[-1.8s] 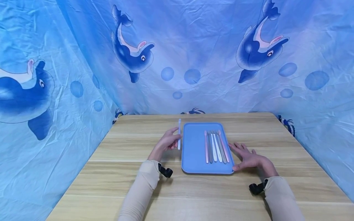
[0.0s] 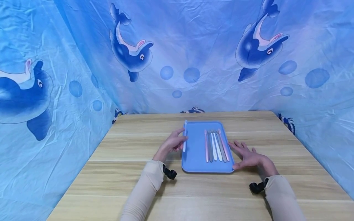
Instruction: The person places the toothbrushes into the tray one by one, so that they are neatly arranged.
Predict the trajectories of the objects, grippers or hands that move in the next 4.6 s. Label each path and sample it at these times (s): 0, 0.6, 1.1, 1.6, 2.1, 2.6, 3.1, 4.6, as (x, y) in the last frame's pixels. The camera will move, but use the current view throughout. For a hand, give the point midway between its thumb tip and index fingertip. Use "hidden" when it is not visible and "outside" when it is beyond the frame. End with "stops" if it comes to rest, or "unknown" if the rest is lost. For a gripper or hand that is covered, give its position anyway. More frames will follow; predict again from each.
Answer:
white toothbrush: (185, 136) (191, 138) (197, 139) (200, 141) (203, 143) (202, 145) stops
left hand: (183, 133) (190, 135) (195, 136) (199, 139) (201, 141) stops

